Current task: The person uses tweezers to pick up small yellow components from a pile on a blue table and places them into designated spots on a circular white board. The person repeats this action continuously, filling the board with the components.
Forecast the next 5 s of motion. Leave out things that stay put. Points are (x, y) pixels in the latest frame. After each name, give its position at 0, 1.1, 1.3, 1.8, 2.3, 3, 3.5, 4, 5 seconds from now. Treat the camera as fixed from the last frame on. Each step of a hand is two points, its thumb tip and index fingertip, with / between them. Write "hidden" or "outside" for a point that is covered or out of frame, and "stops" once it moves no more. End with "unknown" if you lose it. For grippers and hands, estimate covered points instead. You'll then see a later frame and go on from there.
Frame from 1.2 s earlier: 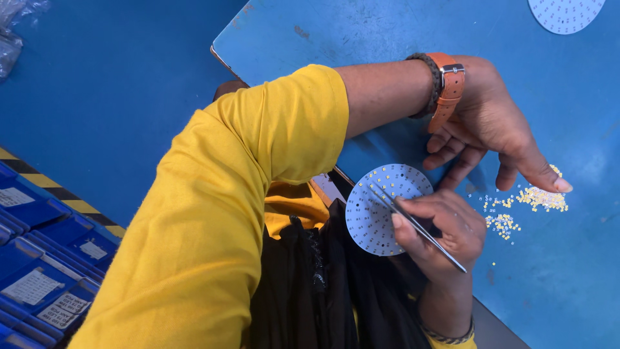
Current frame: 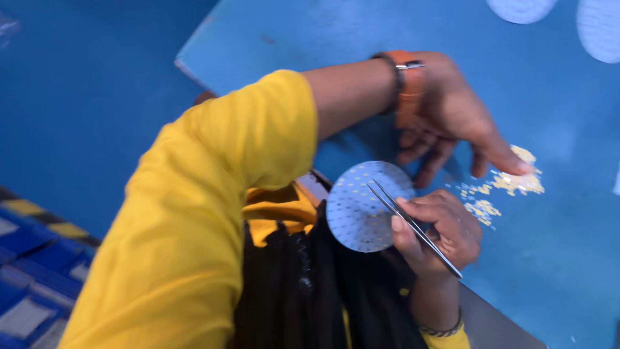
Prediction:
metal tweezers: (416, 229) (385, 226) (383, 225) (398, 223) (395, 216) (497, 209) (508, 183) (521, 249) (447, 222)
round white circuit board: (371, 207) (371, 207) (371, 207) (371, 207) (371, 207) (371, 207) (371, 207) (371, 207) (291, 152)
pile of small yellow components: (509, 185) (509, 185) (509, 185) (509, 185) (509, 185) (509, 185) (509, 185) (509, 185) (520, 197)
left hand: (524, 176)/(468, 174) (518, 175)/(469, 168) (519, 176)/(470, 169) (522, 174)/(470, 173) (525, 175)/(473, 171) (574, 75)/(533, 94) (321, 226)/(327, 235) (313, 178)/(335, 154) (219, 140)/(237, 105)
right hand: (396, 215)/(409, 205) (359, 212)/(376, 203) (359, 210)/(375, 203) (372, 212)/(386, 200) (367, 208)/(382, 195) (499, 204)/(514, 182) (530, 181)/(519, 148) (535, 244)/(527, 217) (406, 233)/(440, 193)

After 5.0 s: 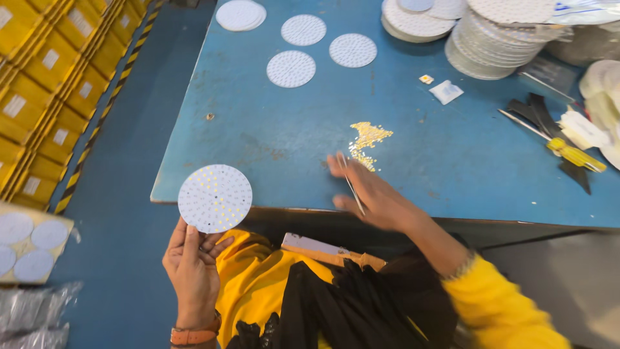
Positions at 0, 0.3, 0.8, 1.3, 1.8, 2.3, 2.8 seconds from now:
metal tweezers: (352, 186) (361, 197) (295, 154) (347, 171) (344, 181) stops
round white circuit board: (215, 198) (236, 183) (236, 191) (256, 193) (273, 180) (286, 176) (293, 168)
pile of small yellow components: (366, 142) (366, 141) (380, 137) stops
left hand: (190, 226)/(195, 205) (211, 209)/(215, 190) (209, 218)/(214, 200) (229, 212)/(234, 194) (247, 199)/(253, 182) (256, 181)/(260, 167) (262, 137)/(272, 157)
right hand: (334, 209)/(333, 173) (354, 219)/(344, 187) (275, 165)/(290, 123) (328, 184)/(331, 155) (330, 201)/(334, 172) (328, 200)/(331, 171) (326, 195)/(330, 168)

